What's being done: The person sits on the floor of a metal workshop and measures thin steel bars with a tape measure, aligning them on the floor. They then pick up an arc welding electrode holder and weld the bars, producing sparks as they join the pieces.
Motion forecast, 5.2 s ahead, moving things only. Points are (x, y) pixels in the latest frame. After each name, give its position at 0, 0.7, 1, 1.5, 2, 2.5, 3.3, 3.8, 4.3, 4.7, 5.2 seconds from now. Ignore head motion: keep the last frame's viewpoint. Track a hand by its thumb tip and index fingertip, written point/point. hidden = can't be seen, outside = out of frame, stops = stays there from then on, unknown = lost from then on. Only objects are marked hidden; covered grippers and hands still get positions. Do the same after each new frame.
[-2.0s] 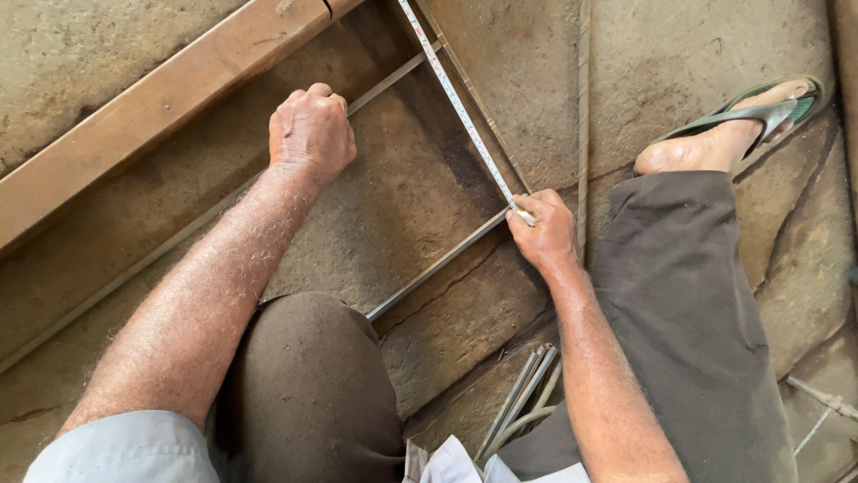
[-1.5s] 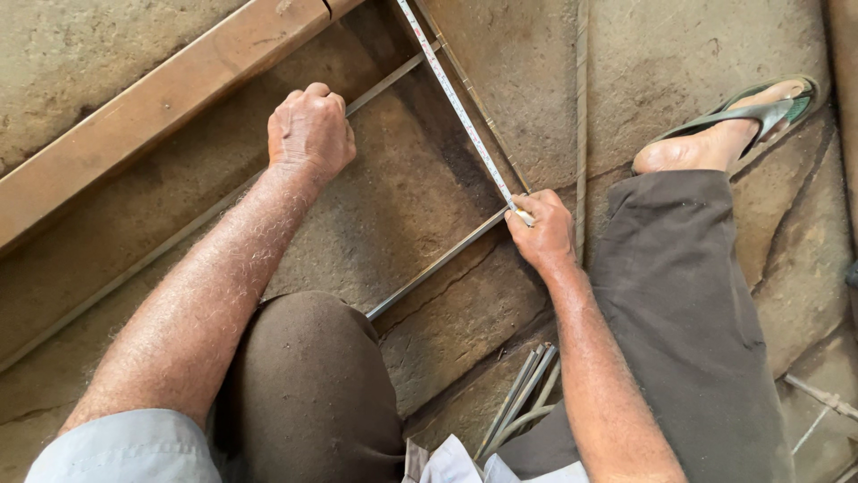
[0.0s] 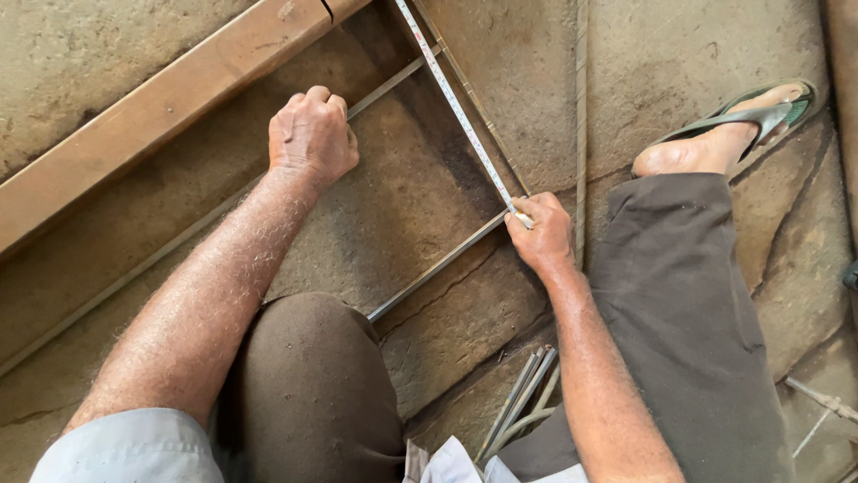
yellow tape measure: (520, 216) (520, 216) (519, 217) (520, 216) (520, 216) (520, 217) (520, 228) (176, 279) (82, 338) (71, 373) outside
left hand: (341, 132)/(333, 123) (342, 131)/(334, 127) (342, 132)/(334, 127) (342, 131)/(335, 127) (341, 129)/(336, 126) (342, 130)/(335, 127) (356, 112)/(337, 100) (263, 282)/(294, 290) (230, 376)/(269, 371) (200, 346)/(253, 334) outside/(153, 443)
right hand: (511, 216)/(515, 201) (508, 217)/(514, 201) (509, 217)/(514, 201) (511, 216)/(516, 201) (510, 216)/(515, 201) (509, 216)/(514, 201) (504, 229)/(511, 212) (366, 347)/(362, 324) (697, 412)/(724, 430) outside (400, 341)/(402, 317)

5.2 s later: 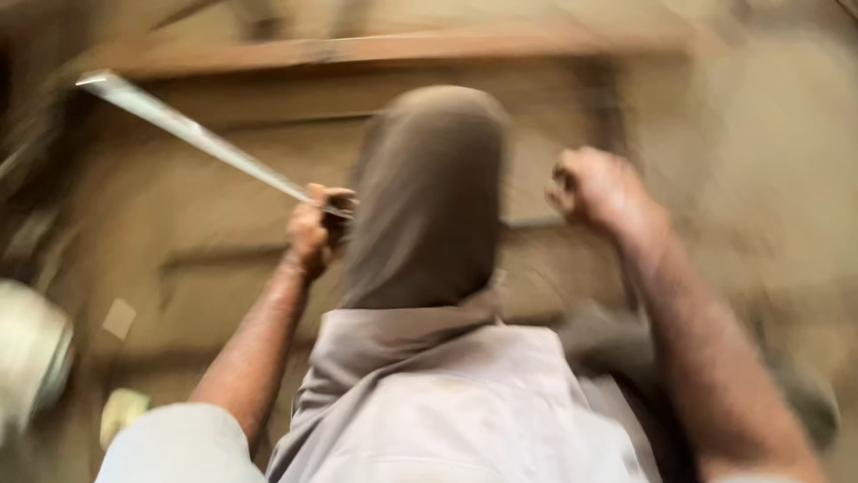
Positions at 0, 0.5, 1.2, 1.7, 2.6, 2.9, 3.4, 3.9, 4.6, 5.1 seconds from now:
yellow tape measure: (322, 207) (250, 399) (247, 429) (300, 456) (299, 435) stops
long thin steel bar: hidden outside outside outside outside outside outside (12, 404) (230, 287) (203, 340)
left hand: (315, 190)/(349, 197) (183, 435)/(219, 402) (202, 413)/(217, 417) (283, 408)/(295, 413) (142, 430)/(111, 450) (99, 440)/(72, 451) (31, 473)/(8, 463) (123, 409)/(114, 386) (217, 352)/(218, 343) (170, 461)/(181, 451)
right hand: (549, 192)/(557, 180) (404, 218)/(408, 211) (446, 151)/(451, 139) (489, 72)/(501, 57) (455, 67)/(470, 47) (535, 66)/(556, 53) (566, 77)/(584, 68) (560, 83)/(580, 69) (388, 79)/(372, 119) (398, 96)/(386, 123)

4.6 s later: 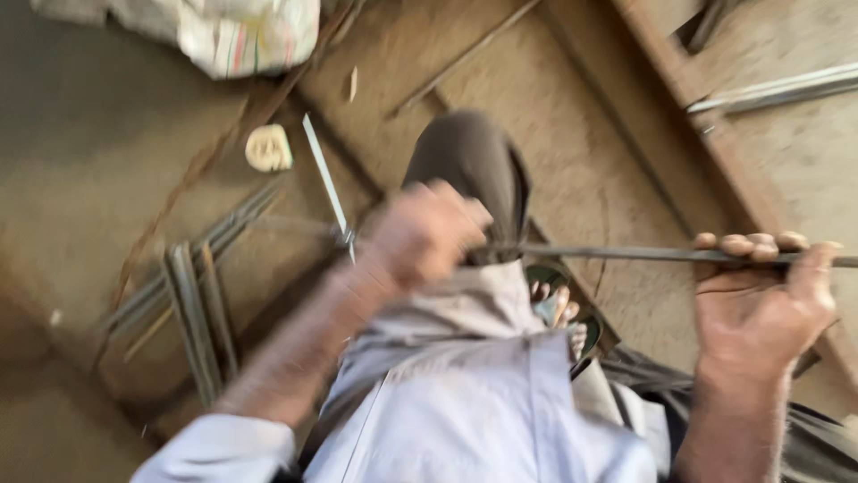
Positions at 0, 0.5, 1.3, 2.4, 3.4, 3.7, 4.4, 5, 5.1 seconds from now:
long thin steel bar: (603, 254) (537, 255) (521, 222) (394, 217) (510, 171) (368, 114) outside hidden hidden
short steel bar with welded end: (298, 225) (264, 234) (213, 166) (92, 156) (165, 176) stops
left hand: (464, 237)/(472, 233) (316, 243)/(315, 238) (401, 197)/(383, 195) (305, 151)/(287, 172) (368, 285)/(352, 286) (346, 255)/(344, 267) (219, 54)/(210, 45) (307, 155)/(312, 160) (262, 178)/(269, 178)
right hand: (830, 253)/(783, 259) (777, 247)/(746, 251) (798, 199)/(751, 243) (544, 184)/(509, 232) (599, 135)/(574, 115) (483, 221)/(477, 187) (573, 273)/(577, 255) (565, 289)/(568, 269) (569, 289)/(573, 270)

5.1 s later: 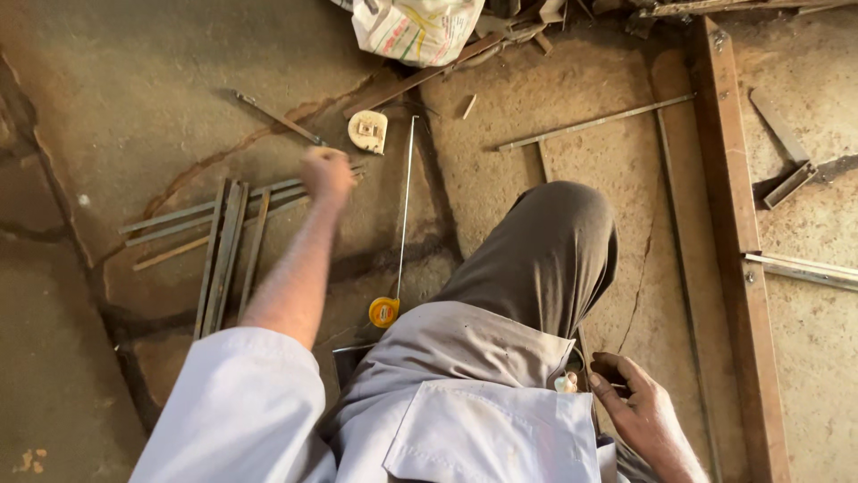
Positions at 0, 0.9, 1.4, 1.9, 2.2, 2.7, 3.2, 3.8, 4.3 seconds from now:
short steel bar with welded end: (277, 118) (341, 131) (586, 65) (673, 62) (693, 60) (700, 70) (688, 61) (675, 56) (671, 57)
left hand: (337, 149)/(343, 152) (341, 137)/(345, 142) (545, 102)/(535, 93) (640, 76)/(625, 81) (666, 80)/(651, 84) (681, 84)/(667, 92) (672, 67)/(662, 75) (662, 61)/(653, 68) (659, 62)/(650, 69)
right hand: (594, 376)/(600, 358) (611, 369)/(619, 347) (567, 272)/(618, 242) (563, 274)/(600, 245) (571, 275)/(599, 246) (556, 282)/(601, 245) (568, 277)/(602, 245) (563, 280)/(602, 246) (557, 283)/(601, 247)

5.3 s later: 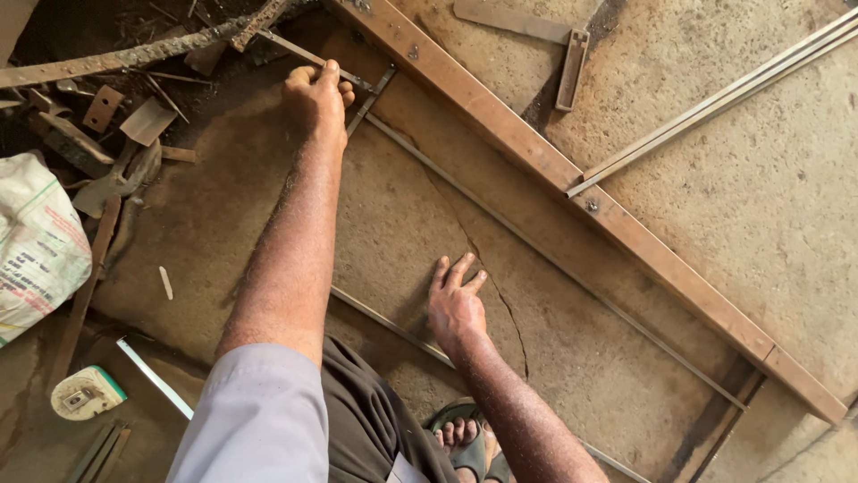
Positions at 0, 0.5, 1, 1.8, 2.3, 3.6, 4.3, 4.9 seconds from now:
left hand: (331, 56)/(333, 63) (328, 53)/(332, 61) (428, 349)/(415, 328) (404, 306)/(399, 293) (393, 293)/(378, 274) (423, 377)/(431, 354) (470, 396)/(480, 375) (480, 437)/(476, 423)
right hand: (432, 320)/(447, 259) (435, 318)/(446, 261) (451, 303)/(447, 254) outside outside outside outside outside

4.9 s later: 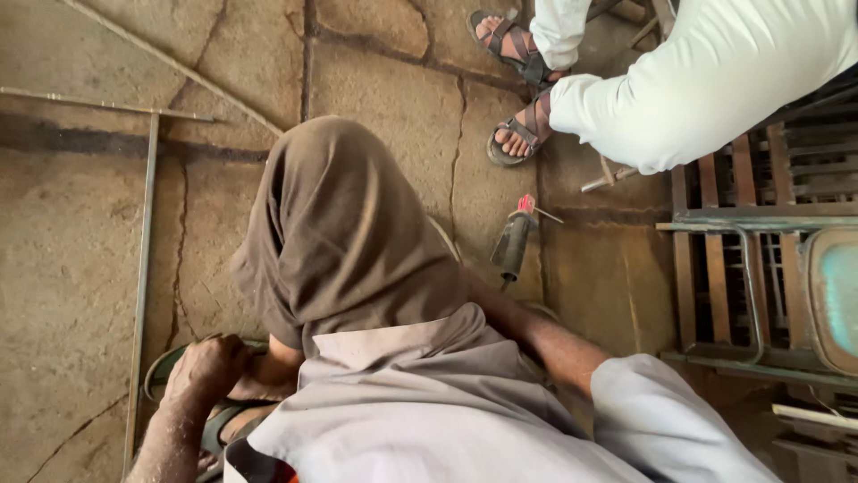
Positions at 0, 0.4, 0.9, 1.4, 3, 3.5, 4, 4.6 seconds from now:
welding electrode holder with cable: (513, 241) (527, 224) (514, 233) (483, 162) outside outside outside outside
left hand: (243, 350)/(238, 354) (212, 354)/(197, 352) (232, 341)/(214, 333) (239, 335)/(223, 324) outside outside/(22, 438) outside outside
right hand: (426, 290)/(424, 275) (499, 246)/(523, 231) (485, 245)/(489, 253) (455, 184)/(468, 164) unknown

